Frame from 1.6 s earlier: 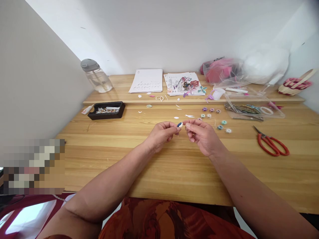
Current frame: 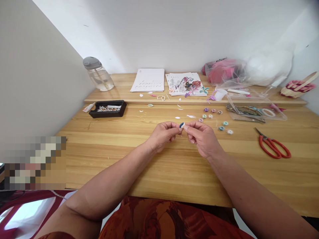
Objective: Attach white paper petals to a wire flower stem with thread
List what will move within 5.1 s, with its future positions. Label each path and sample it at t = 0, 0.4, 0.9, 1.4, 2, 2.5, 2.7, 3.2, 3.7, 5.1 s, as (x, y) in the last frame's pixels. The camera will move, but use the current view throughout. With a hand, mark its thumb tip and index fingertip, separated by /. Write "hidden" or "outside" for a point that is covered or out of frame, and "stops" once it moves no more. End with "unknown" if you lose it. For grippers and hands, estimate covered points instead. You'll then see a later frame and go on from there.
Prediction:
left hand: (185, 129)/(180, 131) (185, 130)/(181, 127) (185, 130)/(183, 125) (185, 129)/(181, 127) (186, 129)/(179, 129) (184, 128)/(177, 127) (185, 130)/(179, 129) (186, 130)/(177, 124) (185, 130)/(177, 124) (186, 131)/(182, 133)

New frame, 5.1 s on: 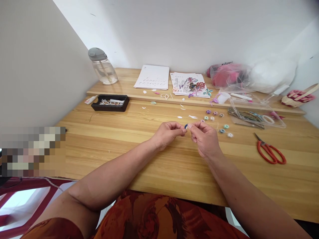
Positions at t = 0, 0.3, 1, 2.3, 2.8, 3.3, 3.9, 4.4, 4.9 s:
right hand: (188, 125)/(190, 128) (191, 121)/(189, 126) (185, 124)/(187, 128) (189, 122)/(190, 127) (187, 123)/(186, 124) (188, 123)/(190, 126) (187, 125)/(186, 127) (188, 124)/(188, 124) (185, 125)/(186, 126)

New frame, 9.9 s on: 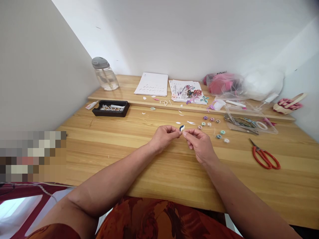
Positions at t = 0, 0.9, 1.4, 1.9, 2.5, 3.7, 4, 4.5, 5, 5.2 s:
blue and white thread-wrapped petal: (182, 127) (183, 129) (183, 129) (184, 131) (188, 128) (194, 105) (202, 108) (193, 105) stops
left hand: (185, 133)/(180, 134) (185, 134)/(181, 136) (184, 133)/(180, 135) (186, 136)/(181, 137) (186, 139)/(182, 141) (187, 147)/(182, 149) (189, 145)/(182, 148) (187, 139)/(183, 143) (163, 116)/(172, 120) (160, 114)/(168, 119)
right hand: (182, 132)/(184, 134) (186, 131)/(186, 132) (182, 133)/(183, 133) (183, 131)/(186, 134) (186, 129)/(189, 132) (195, 107)/(198, 107) (201, 111)/(201, 111) (197, 111)/(195, 111) (189, 140)/(187, 141) (176, 145)/(176, 142)

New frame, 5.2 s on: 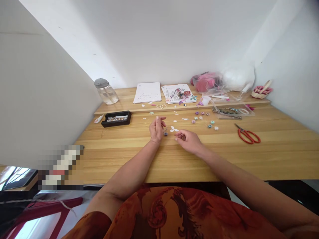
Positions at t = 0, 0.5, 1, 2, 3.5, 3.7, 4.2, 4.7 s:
blue thread bobbin: (165, 134) (171, 128) (177, 121) (167, 122) (173, 128) (174, 130) (168, 123) (173, 129)
left hand: (158, 116)/(165, 118) (153, 114)/(157, 116) (171, 122)/(170, 119) (166, 120)/(167, 120) (174, 132)/(172, 126) (176, 134)/(172, 129) (171, 126)/(166, 123) (174, 132)/(170, 128)
right hand: (176, 138)/(175, 136) (167, 134)/(168, 133) (177, 121)/(178, 123) (172, 125)/(174, 129) (177, 123)/(177, 125) (177, 122)/(177, 124) (171, 130)/(172, 133) (173, 125)/(175, 129)

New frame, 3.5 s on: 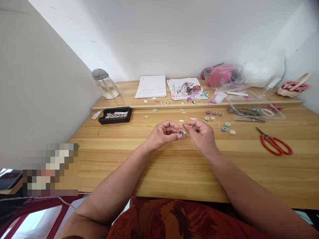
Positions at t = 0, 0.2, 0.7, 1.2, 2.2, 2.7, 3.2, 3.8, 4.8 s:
blue thread bobbin: (180, 132) (182, 135) (174, 125) (180, 133) (180, 135) (178, 128) (177, 127) (174, 124) (165, 119)
left hand: (183, 137)/(179, 129) (185, 140)/(179, 133) (178, 128)/(171, 124) (182, 137)/(177, 131) (181, 138)/(179, 134) (179, 132)/(175, 127) (178, 130)/(174, 124) (174, 126)/(173, 122) (165, 120)/(165, 118)
right hand: (185, 125)/(185, 127) (185, 124)/(185, 126) (178, 134)/(178, 137) (180, 128)/(183, 132) (183, 129)/(184, 133) (180, 129)/(182, 133) (178, 134)/(180, 138) (176, 137)/(178, 141) (172, 157)/(174, 159)

